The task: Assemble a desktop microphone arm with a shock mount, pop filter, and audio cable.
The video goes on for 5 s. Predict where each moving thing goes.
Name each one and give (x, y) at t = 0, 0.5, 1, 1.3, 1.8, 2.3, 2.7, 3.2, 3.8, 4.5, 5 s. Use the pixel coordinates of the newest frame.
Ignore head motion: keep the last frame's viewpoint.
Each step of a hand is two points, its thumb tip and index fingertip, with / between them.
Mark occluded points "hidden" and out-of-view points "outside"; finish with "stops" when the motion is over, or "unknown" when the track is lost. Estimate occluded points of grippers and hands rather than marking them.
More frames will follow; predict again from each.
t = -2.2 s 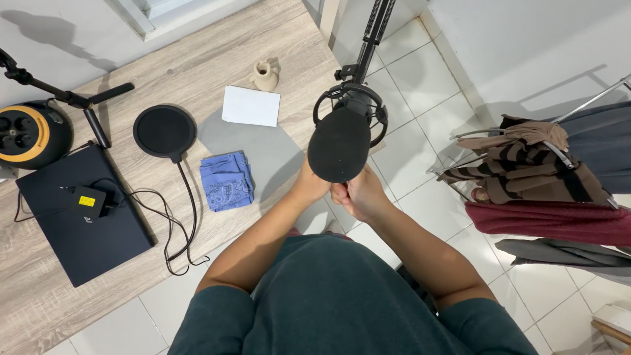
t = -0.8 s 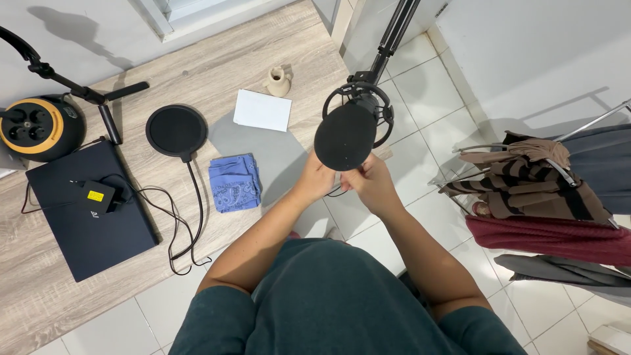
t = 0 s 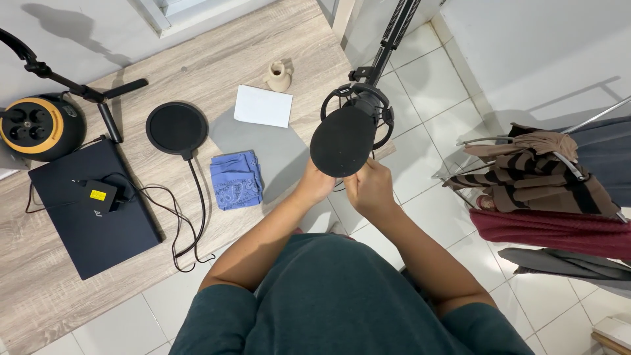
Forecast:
black microphone in shock mount: (347, 132) (347, 123) (344, 120) (341, 115) (332, 109) (340, 112) (333, 104) (279, 53) (266, 45) (253, 13) (246, 24)
black microphone boom arm: (394, 32) (396, 30) (396, 29) (407, 32) (405, 29) (422, 28) (433, 36) (433, 39) (439, 66) (432, 87) (428, 83)
black audio cable with silver plug: (338, 188) (338, 188) (338, 188) (338, 188) (338, 188) (338, 188) (338, 188) (338, 188) (338, 188) (362, 152) (361, 143)
left hand: (341, 158)/(344, 147) (336, 146)/(342, 150) (332, 143)/(339, 144) (325, 138)/(330, 138) (314, 127)/(319, 112) (315, 133)/(325, 128) (312, 123)/(322, 117) (261, 68)/(275, 57) (191, 53)/(199, 20) outside (187, 9)/(201, 10)
right hand: (347, 163)/(348, 163) (345, 151)/(346, 177) (341, 143)/(342, 173) (341, 134)/(327, 166) (365, 130)/(358, 143) (315, 156)/(326, 139) (311, 148)/(324, 136) (383, 104)/(394, 88) (334, 92)/(337, 63) (331, 62)/(327, 33) (328, 47)/(325, 19)

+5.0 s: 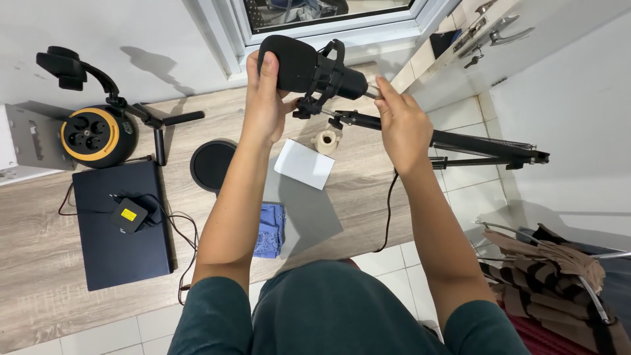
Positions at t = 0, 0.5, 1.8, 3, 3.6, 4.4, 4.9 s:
black microphone in shock mount: (311, 71) (309, 56) (300, 75) (295, 82) (302, 87) (307, 94) (309, 95)
black microphone boom arm: (461, 146) (459, 142) (461, 140) (465, 134) (455, 138) (445, 125) (441, 122)
black audio cable with silver plug: (390, 187) (389, 183) (392, 180) (448, 108) (411, 218) (381, 179) (381, 179)
left hand: (269, 55)/(277, 55) (291, 71)/(277, 38) (309, 106)/(310, 93) (306, 119)/(305, 99) (299, 115)/(306, 106) (297, 124)/(307, 131) (309, 125)/(298, 140)
right hand: (375, 99)/(377, 77) (372, 112)/(384, 87) (376, 109)/(384, 90) (440, 105)/(440, 99) (369, 119)/(375, 91) (332, 126)/(336, 76) (329, 123)/(335, 77)

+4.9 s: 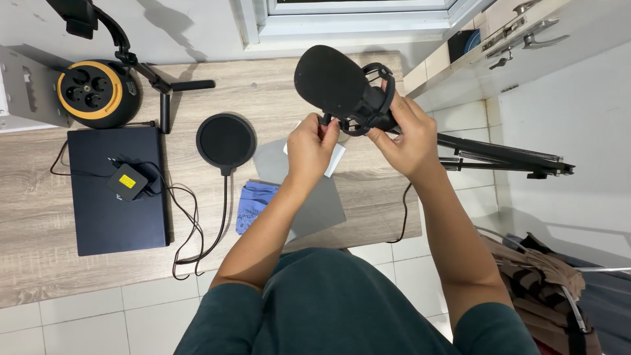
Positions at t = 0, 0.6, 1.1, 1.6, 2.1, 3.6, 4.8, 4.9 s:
black microphone in shock mount: (346, 91) (338, 85) (338, 87) (355, 84) (349, 88) (361, 151) (372, 206) (380, 217)
black microphone boom arm: (485, 151) (488, 152) (490, 158) (493, 156) (486, 148) (506, 160) (515, 228) (526, 236)
black audio cable with silver plug: (405, 195) (405, 195) (405, 195) (405, 195) (405, 195) (405, 195) (405, 195) (456, 221)
left hand: (338, 121)/(323, 135) (322, 114)/(333, 137) (318, 115)/(338, 141) (339, 112)/(349, 101) (343, 118)/(349, 110) (352, 171)/(360, 165) (361, 232)/(363, 227) (370, 242)/(372, 239)
right hand: (363, 127)/(382, 80) (361, 123)/(380, 72) (358, 125)/(378, 74) (370, 129)/(391, 72) (355, 148)/(370, 142) (388, 167)/(367, 178) (457, 244)/(451, 228) (457, 238)/(462, 219)

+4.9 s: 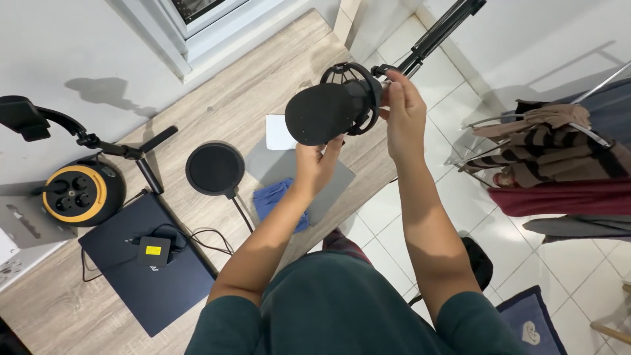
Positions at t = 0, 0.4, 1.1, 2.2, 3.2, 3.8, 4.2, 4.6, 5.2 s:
black microphone in shock mount: (332, 109) (360, 103) (386, 87) (403, 85) (396, 90) (404, 98) (384, 106) (385, 115) (380, 115)
black microphone boom arm: (437, 35) (470, 19) outside outside outside outside (437, 1) outside outside
black audio cable with silver plug: (386, 68) (426, 53) (430, 21) hidden hidden hidden (489, 16) stops
left hand: (337, 132)/(338, 131) (361, 133)/(362, 120) (362, 130)/(368, 121) (387, 128)/(392, 106) (381, 137)/(382, 119) (379, 124)/(392, 109) (373, 125)/(381, 108) (371, 134)/(375, 121) (373, 125)/(380, 107)
right hand: (397, 82)/(395, 69) (418, 59)/(419, 43) (427, 27)/(430, 13) (387, 122)/(381, 134) (390, 130)/(394, 114) (391, 144)/(403, 114) (415, 122)/(425, 99) (417, 122)/(429, 101) (411, 123)/(420, 104)

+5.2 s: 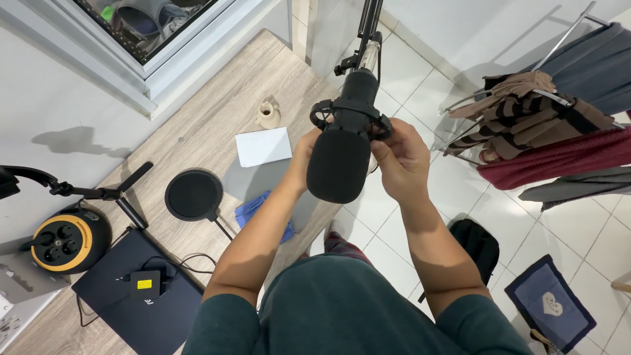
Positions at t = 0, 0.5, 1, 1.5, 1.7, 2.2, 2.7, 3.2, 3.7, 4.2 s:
black microphone in shock mount: (345, 138) (343, 142) (345, 143) (353, 144) (358, 145) (358, 144) (356, 136) (356, 134) (354, 144) (352, 165)
black microphone boom arm: (369, 22) (367, 23) (370, 23) (376, 27) (374, 30) (366, 29) (367, 26) (365, 27) (369, 29) (377, 39)
left hand: (342, 148)/(347, 129) (333, 147)/(327, 151) (335, 145)/(334, 144) (344, 152)/(346, 143) (349, 154)/(351, 141) (352, 154)/(352, 141) (354, 152)/(351, 129) (355, 150)/(354, 131) (349, 150)/(352, 132) (357, 161)/(364, 153)
right hand: (375, 144)/(380, 125) (362, 145)/(362, 135) (358, 150)/(363, 132) (361, 146)/(354, 154) (361, 147)/(354, 153) (361, 148)/(362, 136) (352, 149)/(357, 143) (350, 158)/(356, 154) (369, 151)/(366, 162) (386, 167)/(381, 109)

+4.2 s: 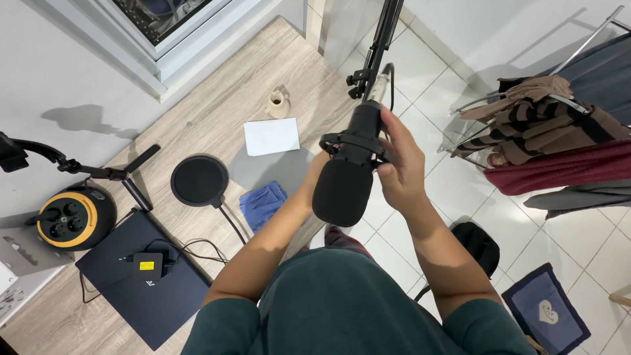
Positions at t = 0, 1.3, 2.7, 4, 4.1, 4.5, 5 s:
black microphone in shock mount: (351, 164) (300, 160) (319, 162) (313, 171) (310, 173) (279, 164) (274, 166)
black microphone boom arm: (383, 35) (383, 44) (374, 38) (385, 47) (381, 46) (368, 44) (376, 42)
black audio cable with silver plug: (391, 81) (391, 81) (391, 81) (391, 81) (391, 81) (391, 81) (377, 67)
left hand: (355, 159)/(363, 150) (339, 169)/(334, 140) (329, 174)/(331, 157) (330, 166)/(318, 136) (327, 167)/(314, 135) (308, 166)/(305, 161) (304, 164)/(300, 159)
right hand: (386, 169)/(383, 109) (377, 143)/(373, 120) (353, 98)/(333, 79) (369, 129)/(362, 106) (361, 121)/(355, 95) (335, 112)/(333, 90) (358, 92)/(356, 72)

